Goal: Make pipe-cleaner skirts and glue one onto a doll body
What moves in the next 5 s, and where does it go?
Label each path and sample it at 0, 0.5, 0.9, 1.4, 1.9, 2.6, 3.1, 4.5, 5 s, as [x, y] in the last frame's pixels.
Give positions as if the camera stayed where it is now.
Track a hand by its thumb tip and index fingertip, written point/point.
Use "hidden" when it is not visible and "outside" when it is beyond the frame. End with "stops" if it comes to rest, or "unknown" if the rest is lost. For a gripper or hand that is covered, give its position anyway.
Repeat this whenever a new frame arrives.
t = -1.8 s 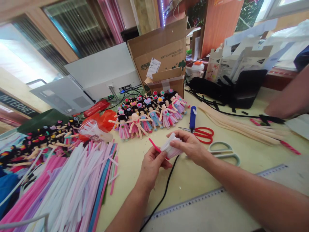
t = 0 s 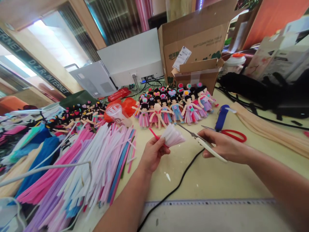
pink and white pipe-cleaner skirt: [170, 137] [177, 141] [179, 142] [180, 144] [179, 144] [178, 145] [178, 145] [172, 137] [172, 137]
large white-handled scissors: [202, 141] [201, 142] [201, 142] [201, 142] [198, 144] [198, 145] [197, 145] [201, 143] [200, 143]
left hand: [167, 138]/[165, 140] [172, 140]/[171, 145] [174, 141]/[173, 146] [174, 142]/[173, 147] [174, 143]/[171, 147] [170, 145]/[172, 147] [170, 145]/[172, 148] [173, 142]/[167, 143] [173, 142]/[166, 142]
right hand: [198, 154]/[197, 143] [198, 159]/[197, 146] [196, 157]/[198, 146] [194, 150]/[199, 147] [192, 148]/[200, 150] [193, 149]/[200, 151] [193, 150]/[198, 151] [193, 151]/[203, 148] [193, 148]/[204, 149]

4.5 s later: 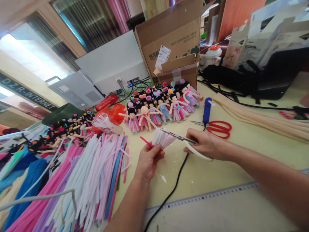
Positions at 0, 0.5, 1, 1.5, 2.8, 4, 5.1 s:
right hand: [183, 150]/[192, 145] [183, 147]/[193, 145] [183, 147]/[193, 145] [183, 148]/[193, 144] [186, 143]/[193, 141] [185, 145]/[193, 143] [185, 147]/[192, 143]

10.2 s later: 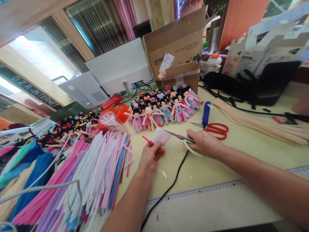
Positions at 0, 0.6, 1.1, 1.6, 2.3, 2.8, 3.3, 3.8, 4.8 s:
pink and white pipe-cleaner skirt: [160, 137] [150, 133] [147, 133] [149, 133] stops
large white-handled scissors: [186, 140] [247, 142] [252, 140] stops
left hand: [161, 142]/[158, 142] [152, 138]/[148, 140] [150, 137]/[146, 140] [151, 136]/[147, 141] stops
right hand: [187, 142]/[191, 141] [248, 147]/[249, 144] [197, 139]/[195, 140] [174, 118]/[169, 115] [224, 164]/[210, 160] [195, 145]/[187, 142] [172, 116]/[170, 117] [171, 117]/[172, 119] [167, 123]/[169, 124]

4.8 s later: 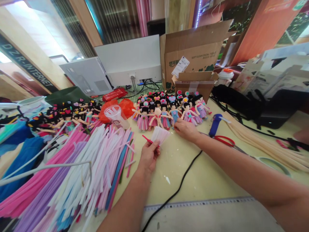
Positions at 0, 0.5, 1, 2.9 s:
right hand: [174, 127]/[175, 129] [172, 130]/[171, 132] [183, 135]/[183, 138] [203, 95]/[196, 94]

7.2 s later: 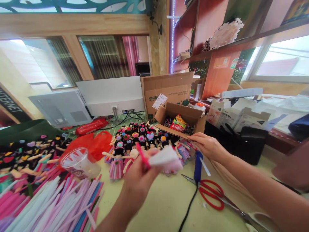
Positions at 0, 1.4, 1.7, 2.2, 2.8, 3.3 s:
pink and white pipe-cleaner skirt: [165, 159] [178, 131] [179, 129] [179, 127] [174, 118] [173, 118]
small open cardboard box: [180, 124] [183, 125] [185, 124] [187, 125] [177, 124] [177, 125]
left hand: [162, 166]/[158, 159] [176, 133]/[175, 133] [176, 131]/[176, 132] [176, 128]/[176, 129] [172, 119]/[171, 120] [171, 119]/[170, 119]

